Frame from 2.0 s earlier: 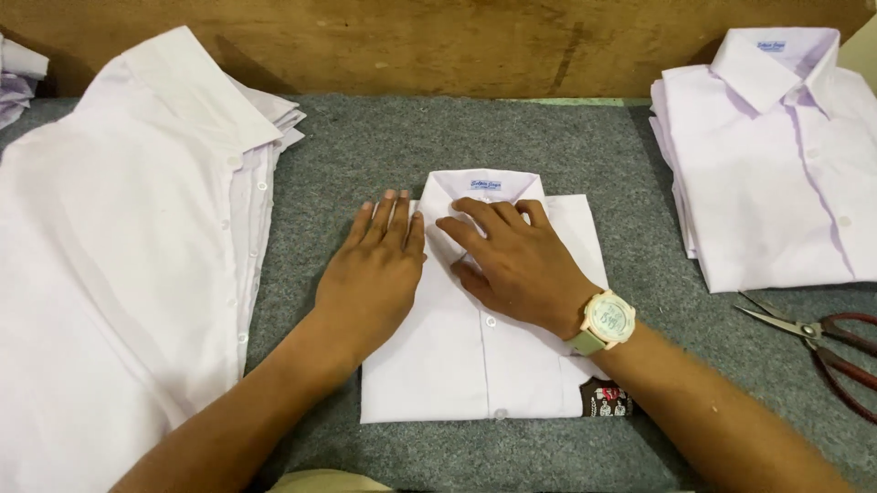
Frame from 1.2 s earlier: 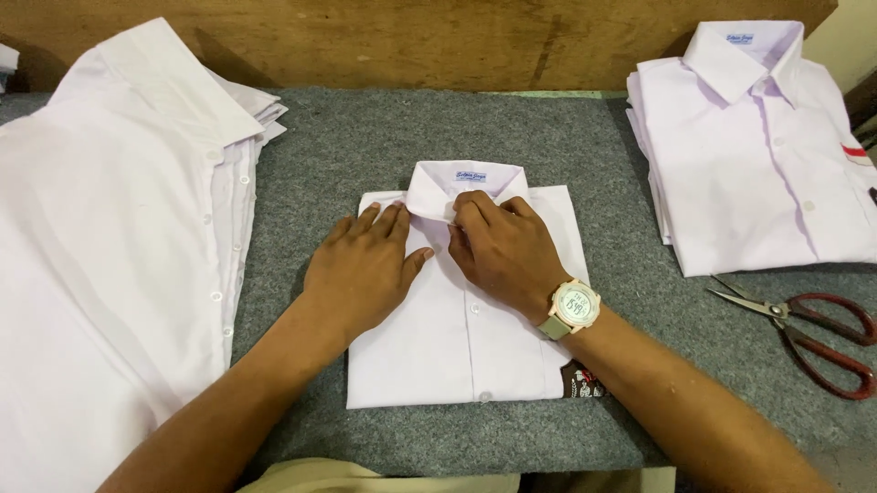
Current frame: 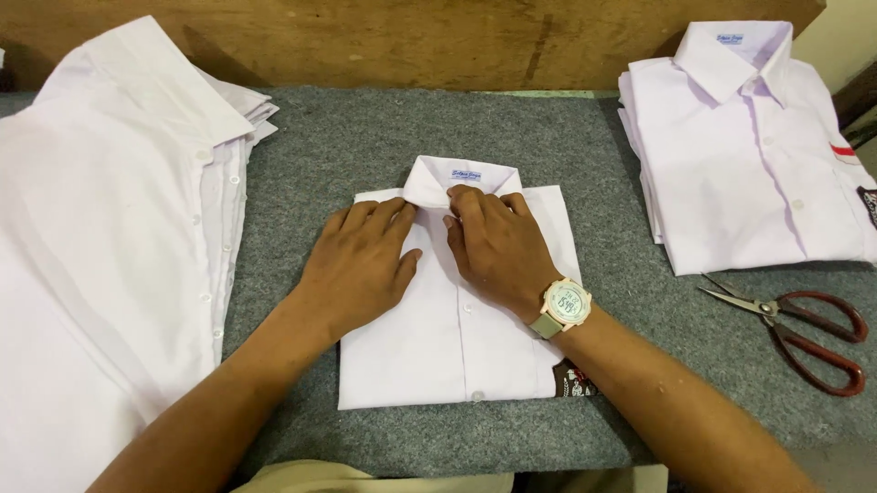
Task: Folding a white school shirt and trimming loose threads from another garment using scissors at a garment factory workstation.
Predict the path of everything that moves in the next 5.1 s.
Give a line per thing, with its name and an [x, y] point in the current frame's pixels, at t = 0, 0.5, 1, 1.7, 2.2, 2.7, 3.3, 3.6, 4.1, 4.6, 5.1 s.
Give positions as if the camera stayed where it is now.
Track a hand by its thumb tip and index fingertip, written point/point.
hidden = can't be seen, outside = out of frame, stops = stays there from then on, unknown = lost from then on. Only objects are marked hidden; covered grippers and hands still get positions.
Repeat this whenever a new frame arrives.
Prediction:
left hand: [413, 251]/[411, 210] [404, 233]/[382, 200] [362, 202]/[364, 185] [357, 198]/[360, 195] [362, 196]/[368, 173] [482, 357]/[493, 292] [484, 390]/[514, 332] [505, 443]/[543, 369] [493, 349]/[507, 288] [481, 331]/[489, 269] [364, 225]/[347, 235]
right hand: [446, 220]/[453, 209] [448, 224]/[452, 209] [439, 236]/[442, 213] [552, 185]/[548, 186] [555, 184]/[555, 168] [493, 213]/[485, 187] [448, 251]/[436, 213] [447, 249]/[437, 212] [497, 344]/[512, 270] [499, 355]/[506, 284] [552, 273]/[577, 262]

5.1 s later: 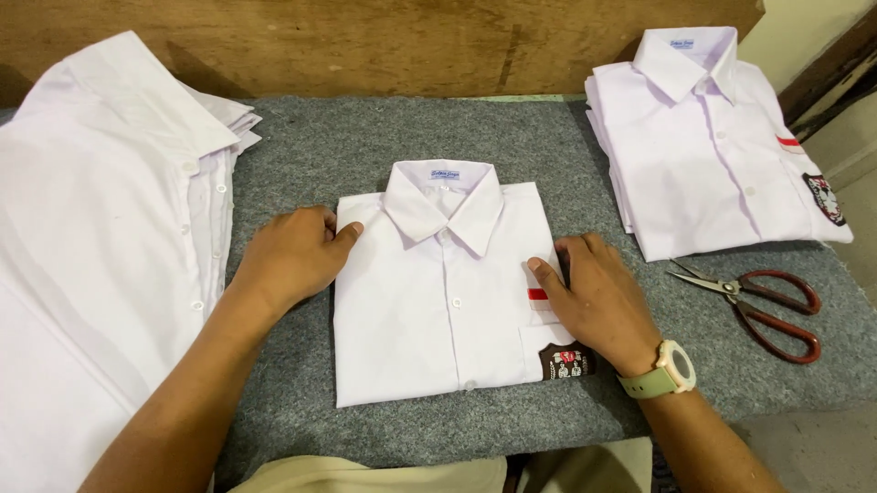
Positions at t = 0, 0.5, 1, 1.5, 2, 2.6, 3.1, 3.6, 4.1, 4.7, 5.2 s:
left hand: [353, 226]/[336, 237] [340, 214]/[334, 200] [357, 221]/[344, 203] [356, 224]/[362, 210] [362, 278]/[375, 255] [368, 278]/[379, 249] [350, 278]/[363, 268] [461, 202]/[475, 179] [472, 190]/[472, 176] [488, 185]/[493, 175] [488, 186]/[494, 176]
right hand: [534, 263]/[556, 253] [536, 250]/[553, 253] [540, 246]/[547, 266] [541, 245]/[550, 211] [545, 259]/[531, 243] [558, 259]/[542, 242] [547, 255]/[542, 240] [491, 221]/[472, 210] [492, 231]/[465, 218] [551, 188]/[545, 175] [542, 194]/[538, 191]

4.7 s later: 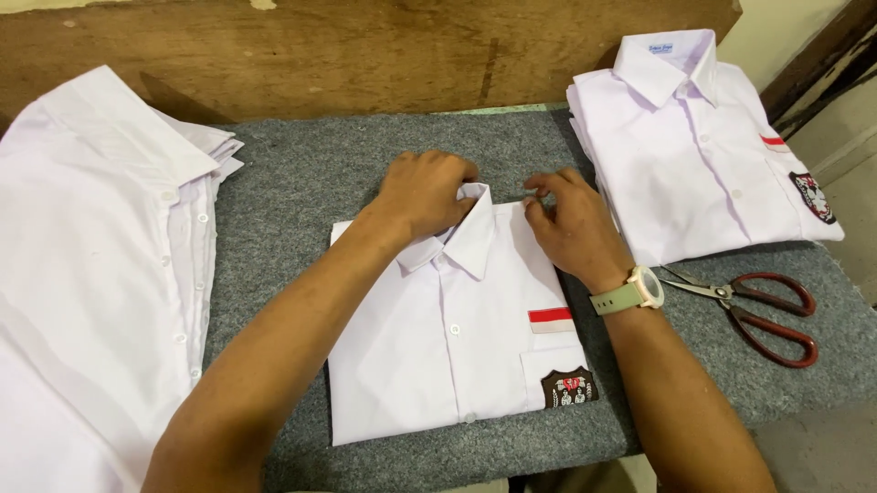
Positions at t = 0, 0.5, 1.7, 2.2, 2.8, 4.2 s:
folded white school shirt: [452, 316] [453, 317] [449, 320] [437, 329] [610, 250] [726, 125]
left hand: [470, 200]/[475, 190] [469, 201]/[476, 191] [355, 243]/[339, 237] [354, 282]/[356, 231] [485, 251]/[502, 188] [572, 158]/[553, 98]
right hand: [534, 200]/[527, 187] [526, 205]/[522, 203] [529, 219]/[536, 224] [522, 265]/[533, 264] [705, 229]/[697, 194] [795, 109]/[810, 81]

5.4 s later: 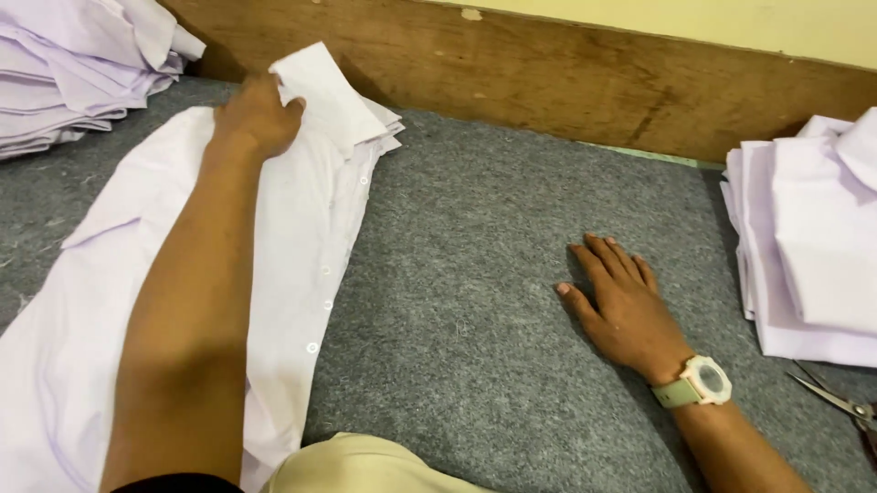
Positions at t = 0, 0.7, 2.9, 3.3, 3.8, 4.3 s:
unfolded white school shirt: [267, 267] [269, 255] outside [662, 416] [627, 421] [621, 376]
left hand: [298, 97]/[280, 90] [368, 81]/[360, 64] [620, 490]/[610, 475] [603, 371]/[567, 364] [579, 299]/[579, 267] [487, 227]/[498, 225]
right hand: [562, 288]/[572, 247] [571, 297]/[597, 235] outside [681, 216]/[665, 211] [590, 250]/[576, 244] outside

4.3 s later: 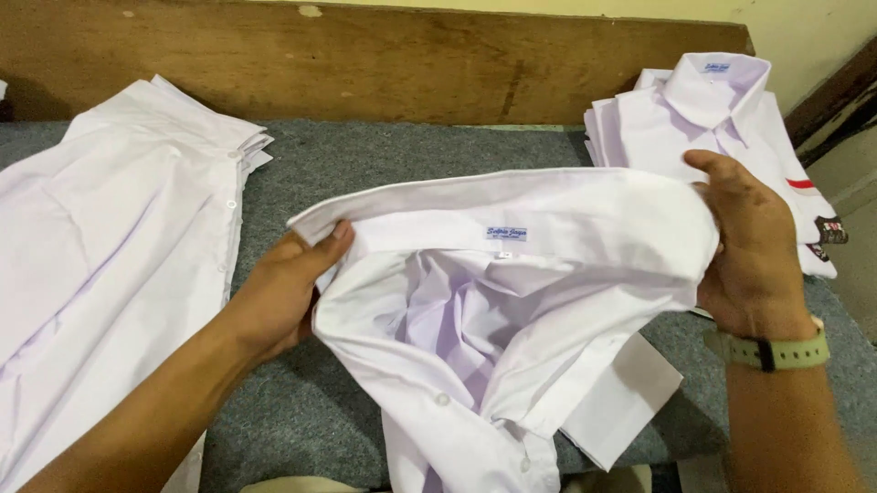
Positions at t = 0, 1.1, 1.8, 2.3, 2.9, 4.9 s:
unfolded white school shirt: [480, 342] outside [463, 311] [463, 307] [458, 314] [463, 317]
red-handled scissors: [734, 323] [734, 323] [734, 323] [734, 323] [734, 323] [652, 264]
left hand: [351, 229]/[367, 224] [249, 490]/[273, 465] [342, 160]/[327, 157] [329, 178]/[313, 159] [424, 241]/[412, 204] [308, 176]/[314, 172]
right hand: [712, 161]/[689, 159] outside/[827, 491] [547, 144]/[566, 163] [545, 166]/[570, 146] [434, 224]/[438, 195] [617, 289]/[639, 229]

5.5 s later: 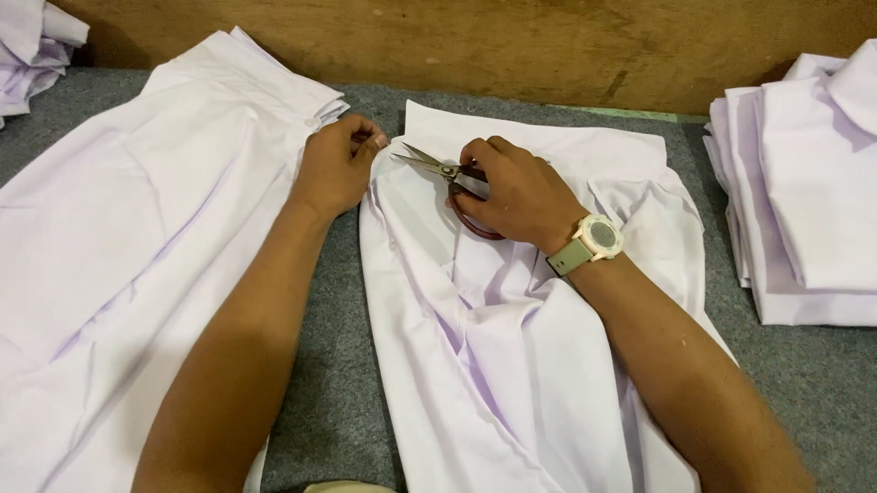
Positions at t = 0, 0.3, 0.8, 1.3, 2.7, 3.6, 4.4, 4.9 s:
red-handled scissors: [454, 174] [445, 171] [427, 163] [424, 163] [437, 175] stops
right hand: [460, 201]/[468, 163] [451, 200]/[457, 163] [430, 189]/[444, 159] [424, 191]/[441, 162] [441, 200]/[453, 176] [442, 203]/[456, 180] [440, 200]/[456, 179] [436, 200]/[455, 178]

